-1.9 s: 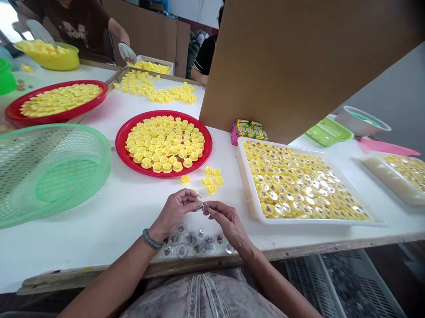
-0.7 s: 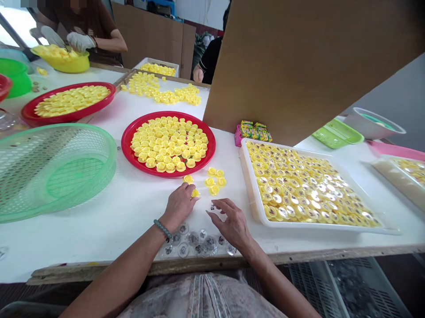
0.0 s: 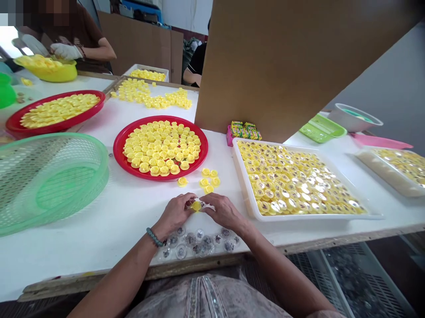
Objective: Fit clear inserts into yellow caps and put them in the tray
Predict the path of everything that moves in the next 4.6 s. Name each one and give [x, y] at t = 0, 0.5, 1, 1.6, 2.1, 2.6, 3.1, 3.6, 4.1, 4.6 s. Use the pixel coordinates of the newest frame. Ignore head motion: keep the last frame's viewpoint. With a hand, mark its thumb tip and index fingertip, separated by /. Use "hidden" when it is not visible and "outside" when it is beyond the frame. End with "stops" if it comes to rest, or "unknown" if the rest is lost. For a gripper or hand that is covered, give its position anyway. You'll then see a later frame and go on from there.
yellow cap: [197, 206] [196, 208] [196, 210] [197, 211] [256, 198] [309, 192] hidden hidden hidden hidden
clear round insert: [203, 205] [197, 206] [197, 209] [197, 210] [253, 197] [308, 192] hidden hidden hidden hidden
clear round insert: hidden hidden hidden hidden hidden hidden hidden hidden [222, 223] [201, 207]
right hand: [206, 209]/[199, 202] [201, 208]/[195, 206] [200, 209]/[198, 210] [196, 214]/[198, 211] [252, 203]/[252, 192] [306, 194]/[305, 189] [245, 223]/[239, 217] [229, 234]/[223, 233] [223, 218]/[218, 216] [202, 208]/[198, 198]

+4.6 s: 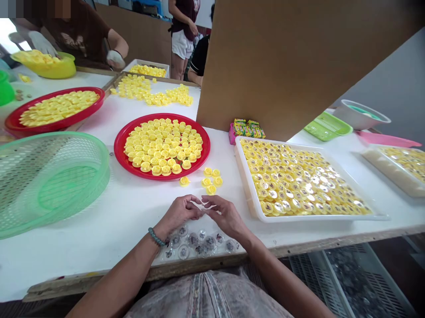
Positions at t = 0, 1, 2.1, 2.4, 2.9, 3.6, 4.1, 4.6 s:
yellow cap: [185, 181] [185, 181] [185, 181] [181, 180] [180, 180] [181, 180] [185, 179] [196, 205]
clear round insert: [203, 208] [202, 203] [211, 196] [215, 203] [215, 204] [216, 204] [213, 205] [212, 209]
left hand: [205, 212]/[202, 204] [203, 202]/[202, 201] [207, 191]/[206, 191] [195, 190]/[194, 189] [180, 183]/[176, 186] [180, 183]/[178, 182] [191, 181]/[185, 178] [199, 210]/[199, 201]
right hand: [204, 209]/[200, 199] [206, 203]/[203, 205] [215, 201]/[213, 189] [213, 206]/[213, 198] [213, 208]/[211, 199] [213, 209]/[213, 200] [211, 211]/[211, 202] [212, 217]/[211, 204]

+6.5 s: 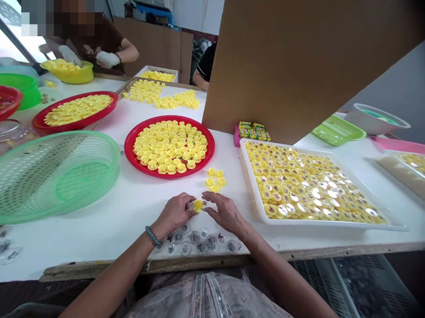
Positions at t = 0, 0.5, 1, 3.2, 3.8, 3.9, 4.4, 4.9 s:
yellow cap: [198, 205] [201, 204] [202, 209] [331, 210] hidden hidden hidden hidden
clear round insert: [203, 204] [201, 202] [203, 207] [333, 210] hidden hidden hidden hidden
clear round insert: hidden hidden hidden hidden [228, 224] [228, 222] [222, 214] [222, 215]
left hand: [195, 209]/[199, 202] [195, 204]/[201, 202] [197, 205]/[203, 204] [207, 204]/[197, 200] [210, 204]/[203, 206] [213, 206]/[207, 207] [223, 216]/[220, 212] [223, 215]/[220, 211]
right hand: [207, 208]/[203, 196] [208, 205]/[202, 196] [205, 210]/[200, 207] [333, 210]/[337, 210] [226, 229]/[224, 223] [227, 228]/[225, 218] [224, 221]/[222, 205] [225, 222]/[223, 201]

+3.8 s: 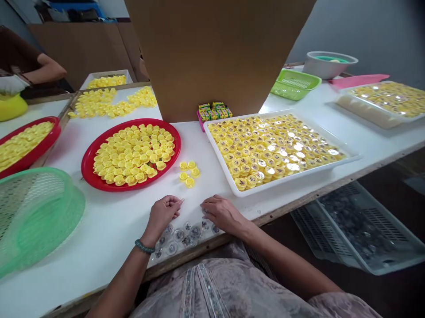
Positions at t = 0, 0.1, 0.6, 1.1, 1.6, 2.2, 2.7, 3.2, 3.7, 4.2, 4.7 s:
yellow cap: [190, 182] [190, 182] [190, 182] [190, 182] [190, 182] [190, 182] [190, 182] [189, 182] [188, 194] [188, 201] [189, 202]
clear round insert: [205, 211] [205, 210] [194, 205] [193, 207] [190, 208] [186, 203] [189, 207] [204, 195] [200, 197] [188, 199] [185, 200]
left hand: [183, 200]/[179, 203] [185, 200]/[183, 203] [194, 207]/[193, 203] [192, 206]/[191, 203] [193, 209]/[193, 204] [184, 202]/[186, 201] [189, 209]/[195, 204] [193, 182]/[185, 185] [187, 195]/[189, 190] [187, 205]/[188, 200] [184, 204]/[185, 202]
right hand: [204, 217]/[201, 212] [204, 216]/[201, 207] [198, 211]/[191, 197] [198, 212]/[187, 194] [196, 215]/[183, 197] [191, 206]/[186, 196] [192, 209]/[185, 208] [204, 201]/[202, 190] [200, 203]/[197, 194] [191, 202]/[184, 200] [186, 203]/[183, 203]

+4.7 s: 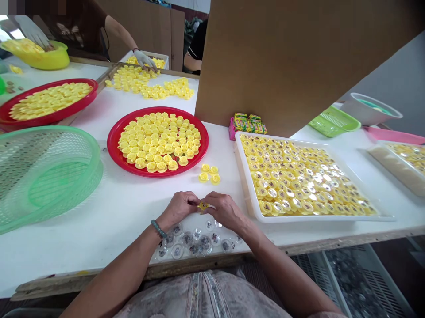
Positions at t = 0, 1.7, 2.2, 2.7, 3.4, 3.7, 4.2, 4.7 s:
yellow cap: [203, 207] [203, 211] [276, 197] [325, 200] hidden hidden hidden hidden
yellow cap: [204, 177] [204, 177] [204, 177] [204, 177] [201, 185] [199, 192] stops
clear round insert: [203, 205] [203, 211] [274, 195] [325, 199] hidden hidden hidden hidden
clear round insert: hidden hidden hidden hidden hidden [222, 221] [210, 205] [201, 201]
right hand: [204, 208]/[201, 208] [204, 213]/[203, 209] [274, 204]/[274, 197] [322, 195]/[323, 196] unknown

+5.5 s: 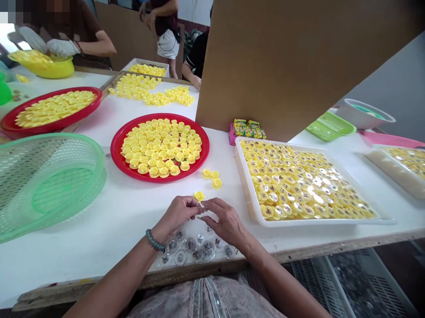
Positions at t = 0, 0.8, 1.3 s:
yellow cap: [199, 196] [200, 205] [200, 205]
clear round insert: [202, 209] [217, 208] [201, 203]
left hand: [206, 210]/[203, 213] [199, 208]/[194, 204] [196, 202]/[203, 201]
right hand: [204, 217]/[199, 204] [213, 213]/[214, 203] [201, 210]/[201, 206]

